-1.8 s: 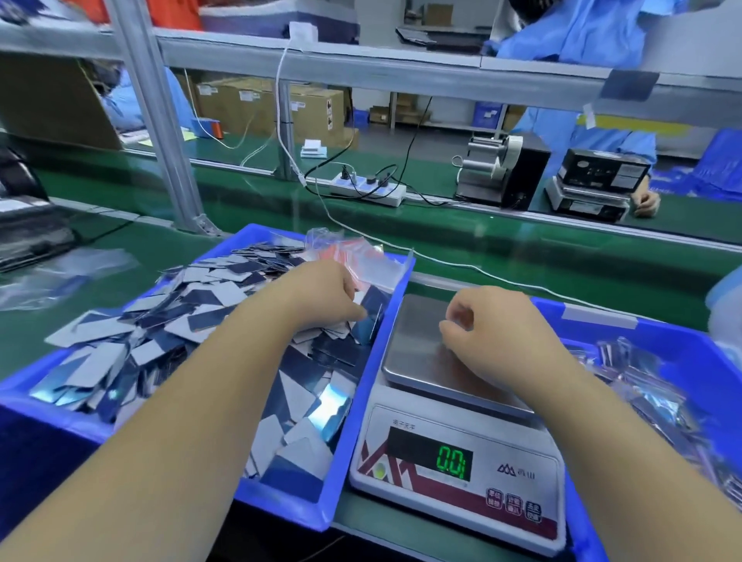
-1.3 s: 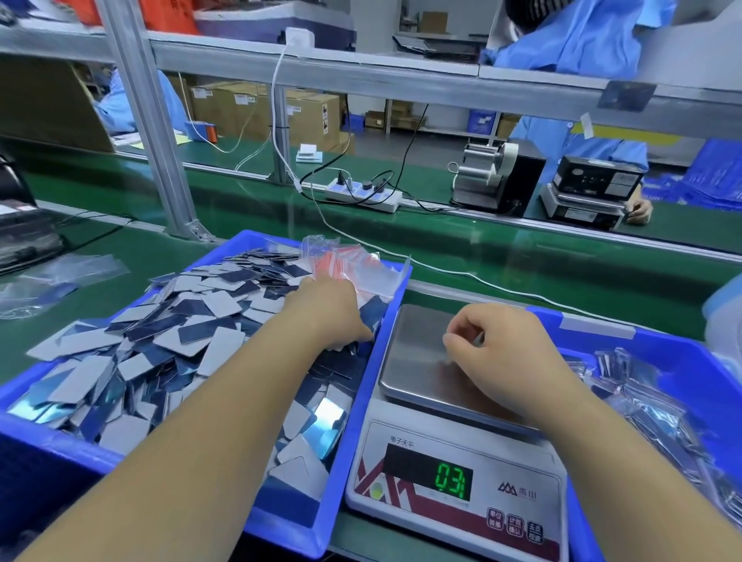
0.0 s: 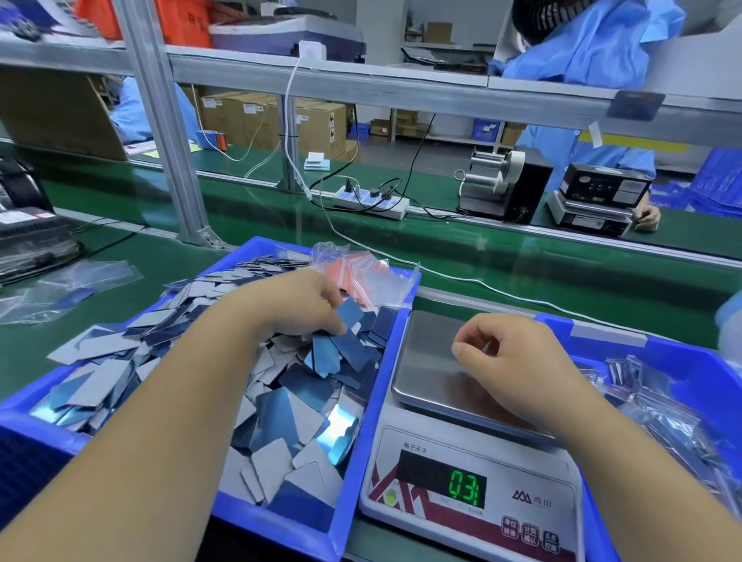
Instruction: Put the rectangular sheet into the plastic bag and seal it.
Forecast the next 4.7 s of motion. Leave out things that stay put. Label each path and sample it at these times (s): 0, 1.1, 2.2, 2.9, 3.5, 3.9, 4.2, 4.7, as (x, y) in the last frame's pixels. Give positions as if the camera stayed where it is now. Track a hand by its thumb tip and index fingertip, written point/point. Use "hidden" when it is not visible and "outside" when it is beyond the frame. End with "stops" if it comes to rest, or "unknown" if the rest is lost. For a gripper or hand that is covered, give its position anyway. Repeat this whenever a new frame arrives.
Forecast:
stack of blue-grey rectangular sheets: (336, 336) (351, 367) (355, 287) (477, 354) (473, 369) stops
left hand: (342, 324)/(338, 312) (361, 371)/(361, 341) (354, 277)/(353, 270) (476, 338)/(458, 340) (369, 291)/(381, 289) (381, 358)/(364, 341) (360, 337)/(372, 330) (449, 321)/(457, 319)
right hand: (457, 344)/(459, 358) (459, 348)/(459, 359) (460, 348)/(459, 360) (528, 311)/(521, 323) (521, 335)/(516, 348) (519, 334)/(514, 349) (520, 332)/(513, 346) (524, 327)/(517, 340)

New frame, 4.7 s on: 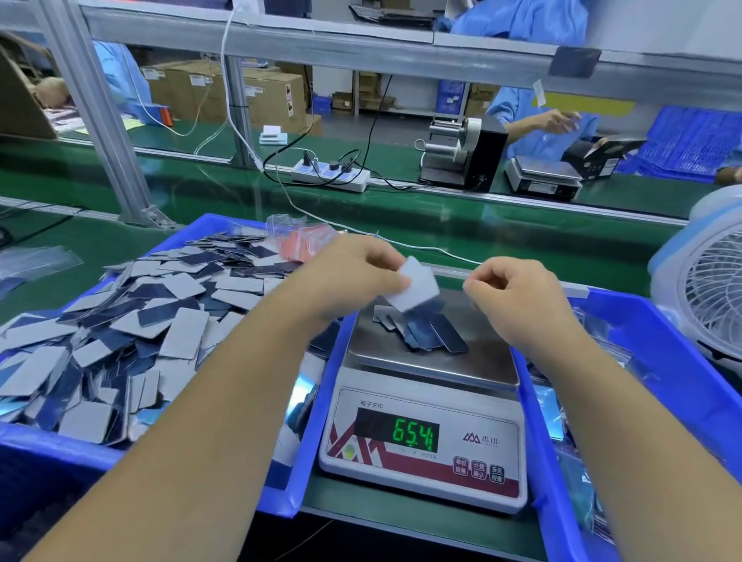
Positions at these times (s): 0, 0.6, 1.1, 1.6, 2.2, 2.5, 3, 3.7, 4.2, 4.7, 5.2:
stack of blue-grey rectangular sheets: (423, 324) (423, 324) (423, 324) (436, 321) (435, 320) (434, 320) (445, 305) (444, 298) (437, 303) (439, 305) (432, 297)
left hand: (401, 282)/(407, 279) (406, 267)/(408, 272) (412, 305)/(385, 296) (437, 339)/(393, 300) (427, 345)/(398, 321) (426, 344)/(403, 318) (424, 328)/(438, 290) (430, 314)/(449, 280) (426, 323)/(454, 283) (420, 319)/(449, 287) (433, 305)/(442, 275)
right hand: (472, 283)/(466, 296) (472, 286)/(466, 300) (450, 299)/(449, 299) (426, 332)/(415, 294) (422, 333)/(444, 315) (423, 331)/(444, 314) (431, 319)/(446, 308) (436, 324)/(436, 286) (439, 321)/(446, 302) (451, 321)/(456, 293) (445, 330)/(433, 307)

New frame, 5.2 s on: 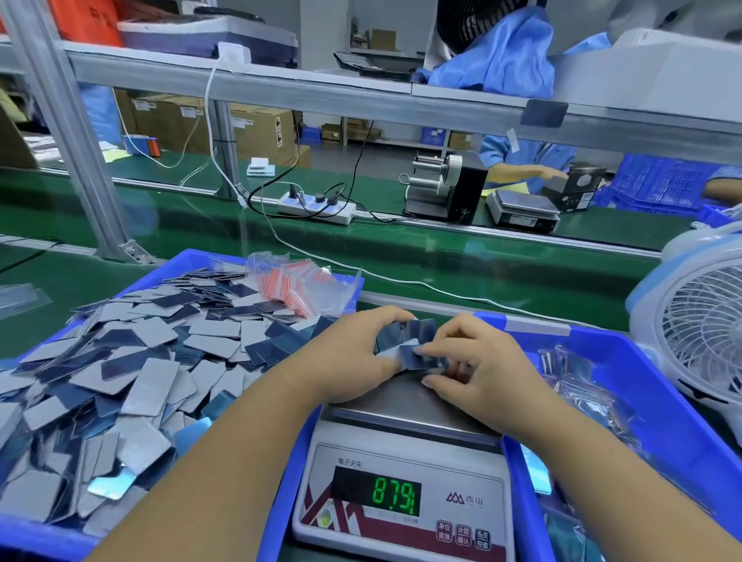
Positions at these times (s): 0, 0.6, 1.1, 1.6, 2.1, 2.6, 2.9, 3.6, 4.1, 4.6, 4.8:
stack of blue-grey rectangular sheets: (412, 346) (416, 351) (424, 355) (422, 356) (418, 353) (415, 351) (416, 350) (401, 362) (427, 353) (427, 350) (433, 350)
left hand: (414, 351)/(423, 320) (408, 365)/(430, 323) (411, 362)/(428, 343) (412, 365)/(436, 345) (413, 367)/(433, 321) (417, 357)/(425, 329) (416, 361)/(433, 319) (385, 309)/(411, 306) (415, 329)/(408, 296) (411, 352)/(407, 298) (418, 370)/(424, 304)
right hand: (426, 376)/(414, 353) (433, 348)/(435, 326) (451, 342)/(445, 344) (475, 327)/(467, 302) (436, 336)/(437, 357) (424, 370)/(412, 348) (414, 371)/(403, 330) (395, 369)/(385, 345) (422, 359)/(414, 336) (418, 358)/(408, 324) (424, 358)/(409, 333)

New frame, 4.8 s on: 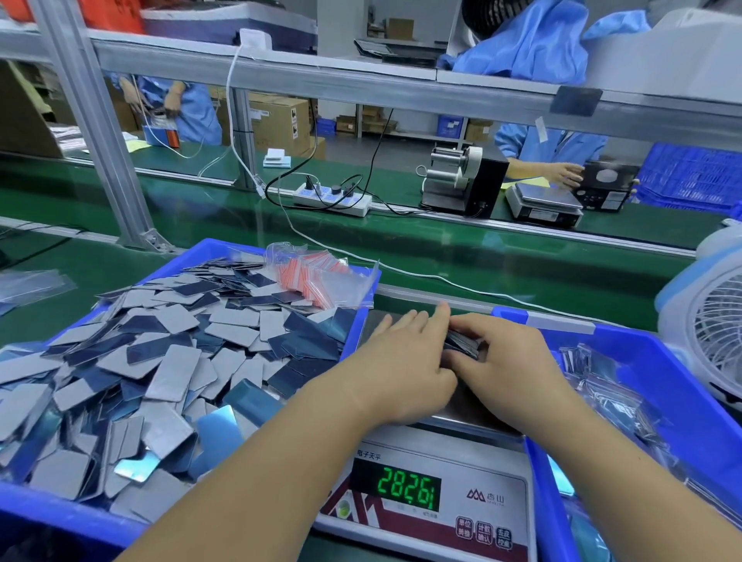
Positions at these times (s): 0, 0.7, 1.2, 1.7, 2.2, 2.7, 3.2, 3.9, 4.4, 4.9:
stack of blue-grey rectangular sheets: (457, 344) (461, 349) (445, 362) (447, 365) (447, 365) (447, 365) (447, 365) (447, 365) (444, 368) (442, 358)
small clear zip plastic bag: hidden hidden (359, 282) (361, 288) (374, 268) (447, 304) (466, 335) (416, 286) (391, 278) (391, 284)
left hand: (438, 364)/(445, 297) (441, 376)/(447, 308) (350, 295)/(363, 278) (323, 303)/(347, 301) (363, 269)/(377, 266) (450, 325)/(452, 268) (459, 362)/(465, 355) (439, 319)/(443, 315) (420, 308)/(400, 326) (418, 307)/(401, 323)
right hand: (444, 352)/(430, 327) (449, 356)/(436, 333) (446, 344)/(445, 337) (461, 331)/(457, 332) (466, 319)/(463, 321) (471, 311)/(473, 309) (473, 304)/(476, 297) (447, 340)/(454, 341) (435, 368)/(453, 368) (433, 372)/(432, 354)

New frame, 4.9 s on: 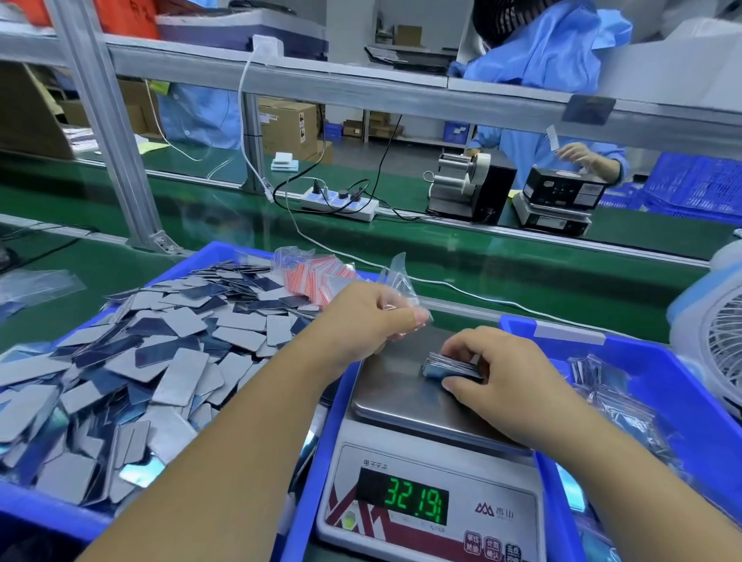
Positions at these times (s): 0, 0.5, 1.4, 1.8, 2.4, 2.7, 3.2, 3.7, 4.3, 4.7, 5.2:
stack of blue-grey rectangular sheets: (453, 370) (459, 350) (467, 324) (467, 322) (459, 337) (449, 318) (436, 295) (427, 302) (446, 353) (448, 360) (444, 360)
small clear zip plastic bag: (400, 292) (402, 293) (414, 288) (412, 293) (421, 299) (410, 285) (412, 280) (426, 297) (449, 341) (448, 351) (445, 351)
left hand: (427, 315)/(409, 331) (430, 310)/(424, 327) (449, 314)/(446, 310) (451, 319)/(455, 318) (453, 340)/(471, 313) (439, 317)/(439, 297) (443, 313)/(445, 289) (471, 332)/(471, 315) (457, 339)/(466, 322) (443, 325)/(447, 326) (436, 323)/(435, 322)
right hand: (442, 381)/(441, 363) (448, 360)/(449, 346) (457, 334)/(460, 314) (446, 336)/(460, 314) (446, 353)/(456, 318) (451, 338)/(460, 316) (457, 337)/(468, 321) (453, 333)/(454, 314) (477, 332)/(481, 302) (473, 335)/(475, 310) (472, 332)/(486, 309)

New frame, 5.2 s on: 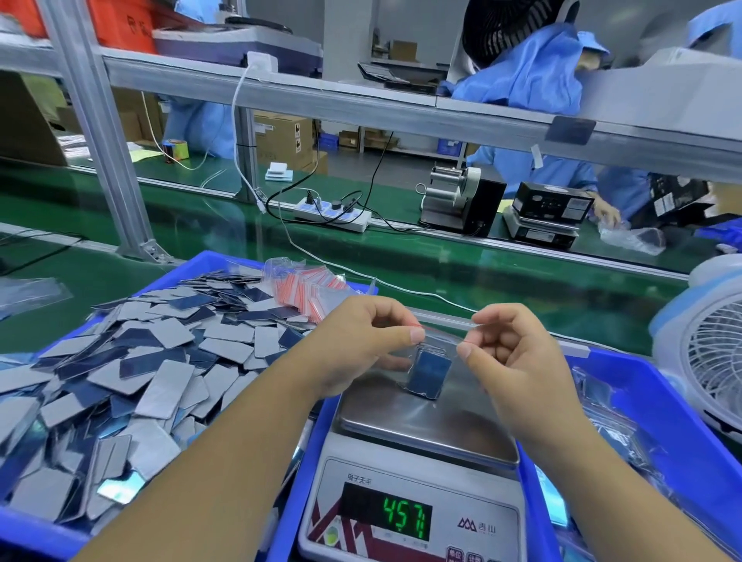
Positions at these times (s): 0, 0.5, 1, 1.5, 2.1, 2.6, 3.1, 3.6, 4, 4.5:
stack of blue-grey rectangular sheets: (428, 374) (434, 378) (427, 380) (433, 380) (431, 389) (451, 384) (441, 359) (440, 361) (440, 358) (516, 351)
small clear zip plastic bag: (430, 365) (435, 369) (428, 372) (434, 372) (432, 381) (451, 371) (437, 360) (436, 362) (435, 360) (506, 349)
left hand: (422, 336)/(420, 336) (433, 342)/(429, 342) (439, 347)/(439, 352) (432, 342)/(435, 344) (445, 351)/(442, 350) (409, 339)/(414, 344) (399, 312)/(401, 333) (397, 309)/(391, 336) (402, 316)/(389, 345) (411, 325)/(394, 351)
right hand: (456, 346)/(470, 324) (455, 346)/(470, 329) (447, 354)/(460, 333) (453, 348)/(481, 325) (447, 351)/(477, 330) (474, 345)/(505, 336) (465, 358)/(464, 345) (466, 355)/(462, 347) (433, 360)/(438, 325) (508, 360)/(497, 337)

